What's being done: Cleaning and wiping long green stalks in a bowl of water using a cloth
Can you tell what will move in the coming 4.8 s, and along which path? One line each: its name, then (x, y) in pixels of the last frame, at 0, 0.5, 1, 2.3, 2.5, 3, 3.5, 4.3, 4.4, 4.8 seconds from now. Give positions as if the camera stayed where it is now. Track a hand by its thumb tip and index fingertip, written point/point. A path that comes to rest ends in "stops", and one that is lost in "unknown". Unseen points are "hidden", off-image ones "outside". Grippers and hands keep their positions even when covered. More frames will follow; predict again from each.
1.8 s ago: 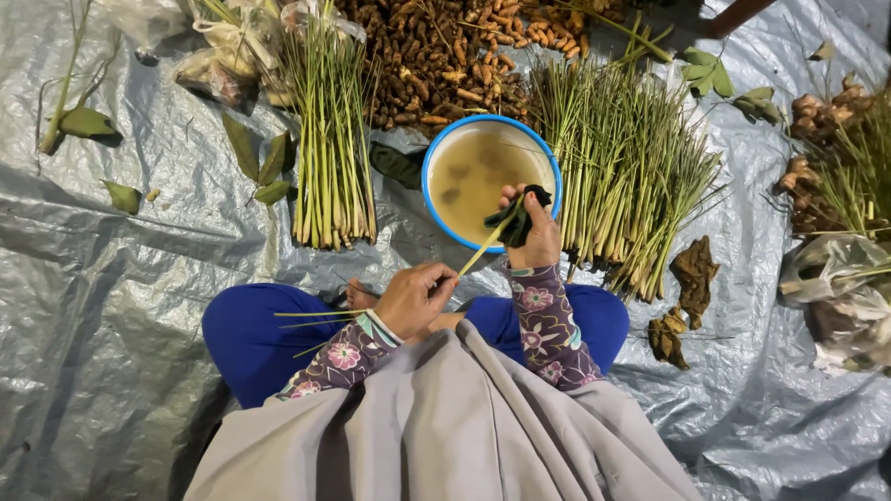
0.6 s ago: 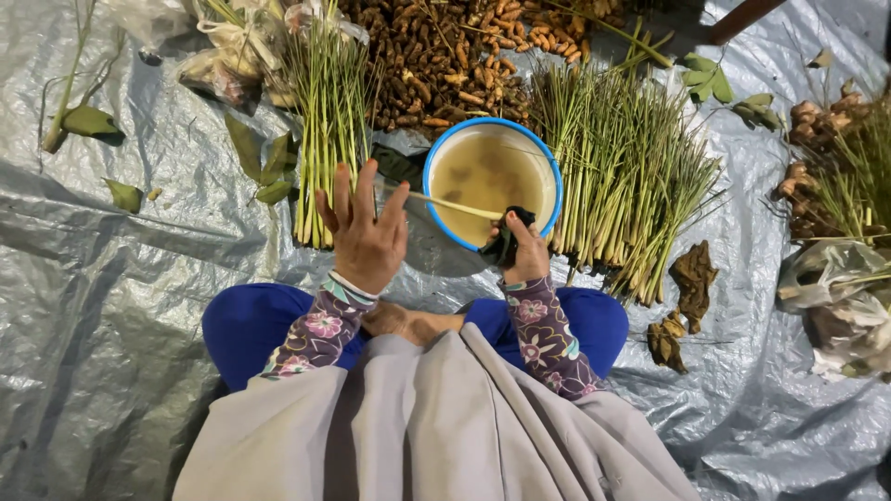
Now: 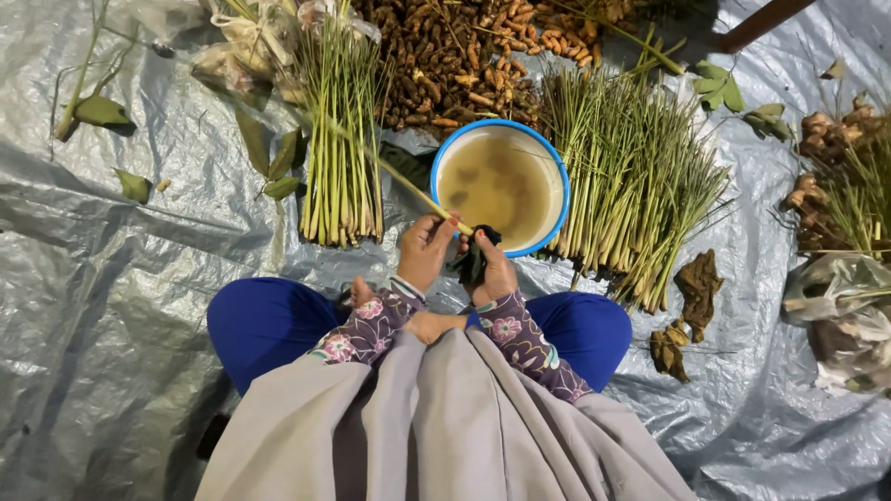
dark green cloth: (475, 256) (481, 239) (468, 239) (519, 214) (528, 212) (552, 211) (563, 212) (563, 215) (564, 214) (574, 214)
slender pale lemongrass stalk: (397, 177) (450, 134) (514, 140) (489, 240) (489, 242) (488, 246) (472, 252) (452, 257) stops
left hand: (461, 222)/(464, 221) (437, 224)/(443, 227) (456, 256)/(453, 258) (433, 300)/(435, 302) (427, 302)/(430, 303) (408, 309)/(411, 309) (386, 309)/(387, 308) (361, 310)/(368, 306) (361, 310)/(367, 306) (349, 308)/(355, 305)
right hand: (474, 231)/(474, 233) (504, 216)/(476, 208) (464, 218)/(452, 208) (531, 189)/(521, 182) (541, 188)/(531, 181) (567, 185)/(554, 179) (583, 187)/(570, 181) (583, 190)/(570, 183) (584, 191)/(571, 183) (598, 190)/(587, 184)

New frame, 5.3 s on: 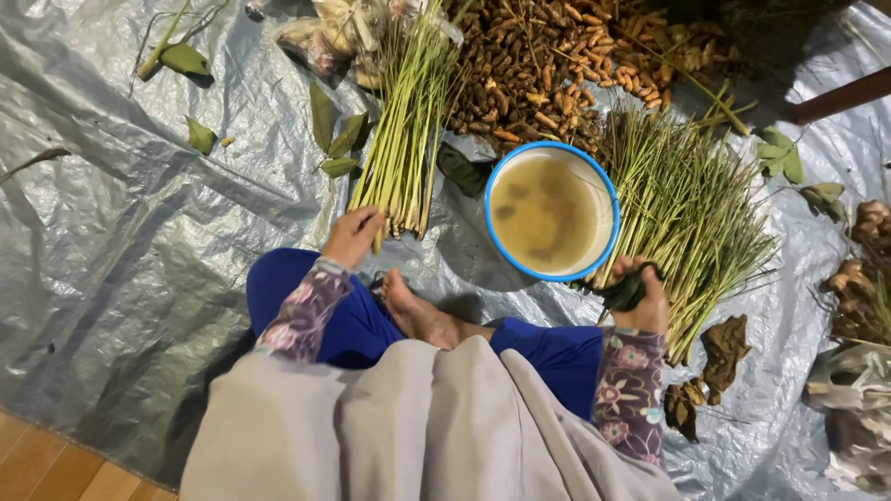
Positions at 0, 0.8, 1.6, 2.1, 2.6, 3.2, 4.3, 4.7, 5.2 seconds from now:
dark green cloth: (625, 288) (564, 308) (562, 306) (643, 301) (676, 333) (677, 333) (650, 317) (542, 294) (544, 272)
slender pale lemongrass stalk: (397, 150) (404, 130) hidden hidden hidden hidden hidden hidden hidden
leafy green lemongrass stalk: hidden hidden hidden hidden hidden hidden (694, 243) (551, 194) (533, 209)
left hand: (386, 224)/(383, 216) (405, 187)/(401, 184) (396, 191)/(389, 190) (416, 222)/(412, 212) (418, 235)/(413, 226) (415, 238)/(413, 229) (491, 257)/(494, 247) (541, 268)/(544, 258) (514, 274)/(512, 276)
right hand: (652, 268)/(641, 260) (574, 289)/(562, 288) (558, 293)/(563, 287) (666, 289)/(658, 287) (676, 320)/(683, 333) (674, 337)/(681, 342) (652, 302)/(640, 295) (527, 289)/(530, 273) (580, 258)/(549, 243)

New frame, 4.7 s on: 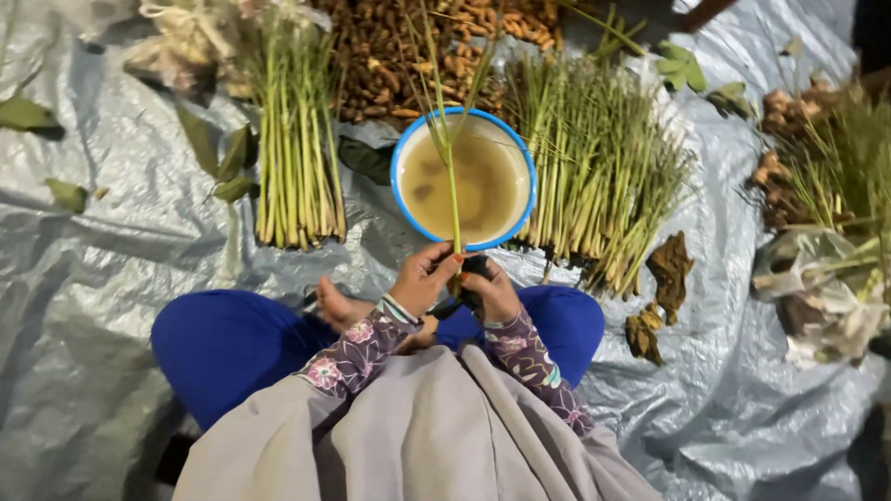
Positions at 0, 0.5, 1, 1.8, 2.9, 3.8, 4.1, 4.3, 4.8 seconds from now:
dark green cloth: (471, 278) (464, 256) (428, 276) (433, 306) (458, 311) (471, 288) (463, 267) (455, 242) (433, 192)
leafy green lemongrass stalk: (450, 174) (432, 195) (444, 223) (448, 248) (468, 276) (481, 245) (473, 225) (467, 192) (442, 147)
left hand: (458, 255)/(460, 243) (432, 269)/(431, 270) (427, 298)/(424, 301) (430, 330)/(427, 330) (444, 369)/(431, 377) (450, 358)/(440, 361) (441, 330)/(435, 331) (435, 306)/(433, 295) (418, 211)/(423, 223)
right hand: (454, 278)/(455, 261) (496, 233)/(462, 226) (434, 272)/(432, 248) (430, 308)/(427, 292) (455, 291)/(449, 288) (472, 267)/(463, 261) (463, 243)/(456, 239) (456, 217)/(448, 216) (431, 162)/(427, 168)

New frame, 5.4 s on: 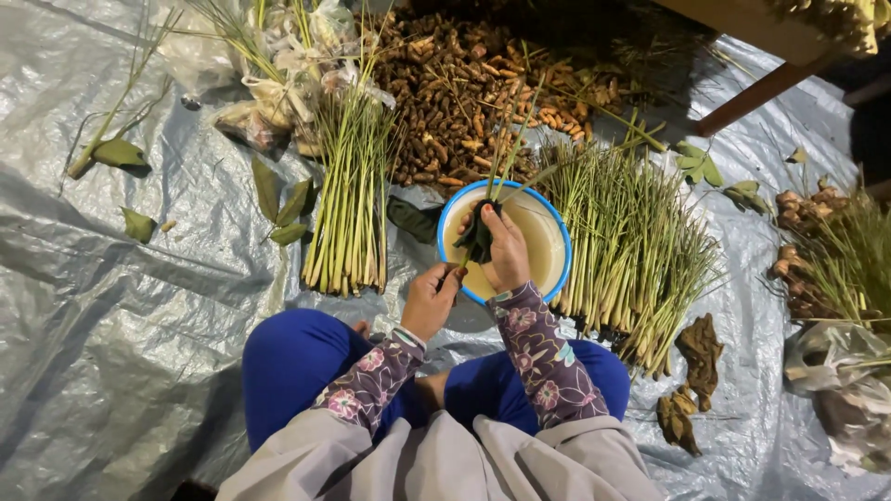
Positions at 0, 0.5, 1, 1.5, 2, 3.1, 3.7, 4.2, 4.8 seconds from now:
dark green cloth: (479, 231) (500, 226) (512, 224) (544, 219) (577, 214) (473, 246) (494, 246) (507, 242) (476, 246)
leafy green lemongrass stalk: (487, 206) (493, 222) (501, 232) (512, 240) (514, 246) (478, 233) (495, 232) (504, 235) (480, 238)
left hand: (462, 271)/(469, 279) (463, 282)/(466, 290) (465, 287)/(465, 299) (468, 295)/(470, 305) (471, 301)/(470, 305) (451, 282)/(458, 303) (462, 285)/(470, 304) (467, 290)/(474, 305) (452, 282)/(464, 298)
right hand: (486, 206)/(474, 206) (513, 205)/(500, 206) (523, 201)/(517, 198) (559, 200)/(551, 197) (603, 196)/(587, 191) (483, 234)/(472, 226) (503, 230)/(502, 231) (515, 227)/(515, 228) (495, 227)/(478, 225)

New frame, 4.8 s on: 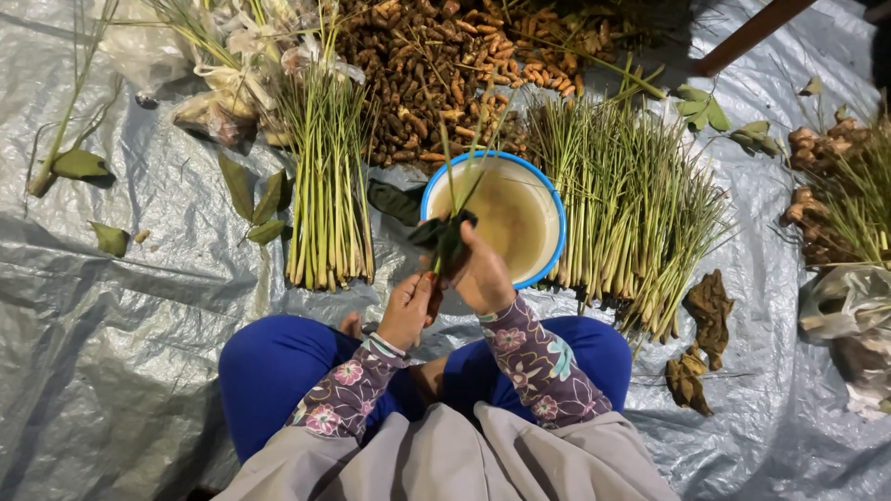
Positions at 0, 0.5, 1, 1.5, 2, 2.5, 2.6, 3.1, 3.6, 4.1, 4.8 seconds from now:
dark green cloth: (444, 239) (485, 226) (504, 221) (534, 208) (558, 198) (577, 186) (579, 186) (633, 184) (707, 210) (445, 253) (455, 243)
leafy green lemongrass stalk: (451, 227) (476, 233) (488, 239) (502, 240) (503, 245) (499, 247) (500, 247) (489, 256) (445, 228) (423, 211) (461, 222)
left hand: (428, 275)/(443, 291) (445, 283)/(454, 303) (450, 289)/(458, 309) (453, 294)/(460, 315) (445, 292)/(449, 314) (440, 295)/(441, 313) (439, 297)/(440, 314) (431, 300)/(432, 314) (414, 278)/(427, 292) (416, 266)/(420, 265) (446, 286)/(447, 285)
right hand: (463, 217)/(444, 215) (484, 213)/(485, 205) (504, 206)/(506, 196) (534, 195)/(538, 184) (564, 185)/(564, 175) (584, 173)/(586, 164) (587, 172)/(589, 163) (644, 174)/(649, 169) (725, 216)/(722, 205) (475, 228)/(458, 216) (458, 224)/(449, 217)

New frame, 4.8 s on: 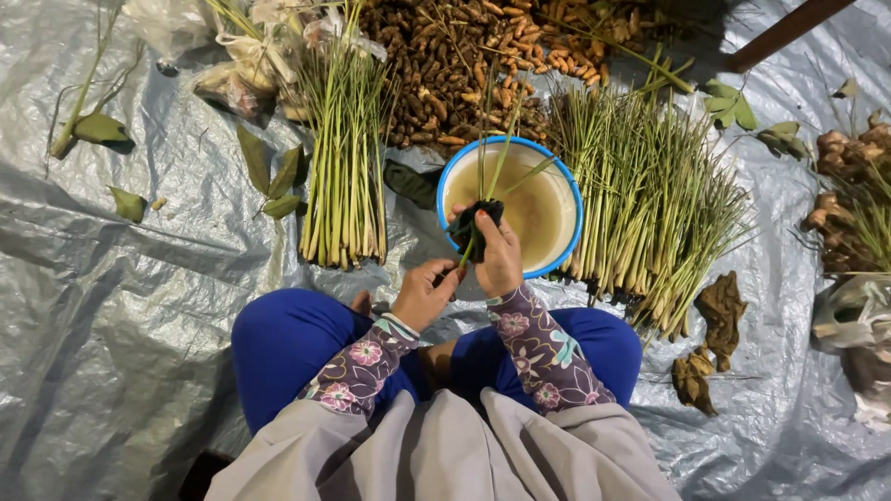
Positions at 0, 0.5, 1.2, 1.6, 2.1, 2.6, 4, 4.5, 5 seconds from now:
dark green cloth: (475, 230) (442, 237) (468, 234) (484, 226) (448, 237) (486, 228) (500, 219) (518, 210) (496, 214)
leafy green lemongrass stalk: (482, 209) (453, 208) (480, 209) (491, 211) (461, 210) (493, 213) (481, 249) (491, 248) (456, 232)
left hand: (463, 272)/(463, 272) (443, 258)/(448, 262) (456, 266)/(457, 268) (464, 271)/(464, 270) (442, 260)/(451, 261) (463, 274)/(463, 272) (466, 282)/(472, 274) (470, 288)/(475, 282) (446, 259)/(454, 258)
right hand: (478, 211)/(470, 203) (452, 218)/(436, 222) (464, 222)/(459, 210) (490, 206)/(477, 202) (443, 224)/(435, 231) (481, 209)/(477, 203) (498, 202)/(491, 193) (519, 194)/(510, 184) (523, 196)/(492, 186)

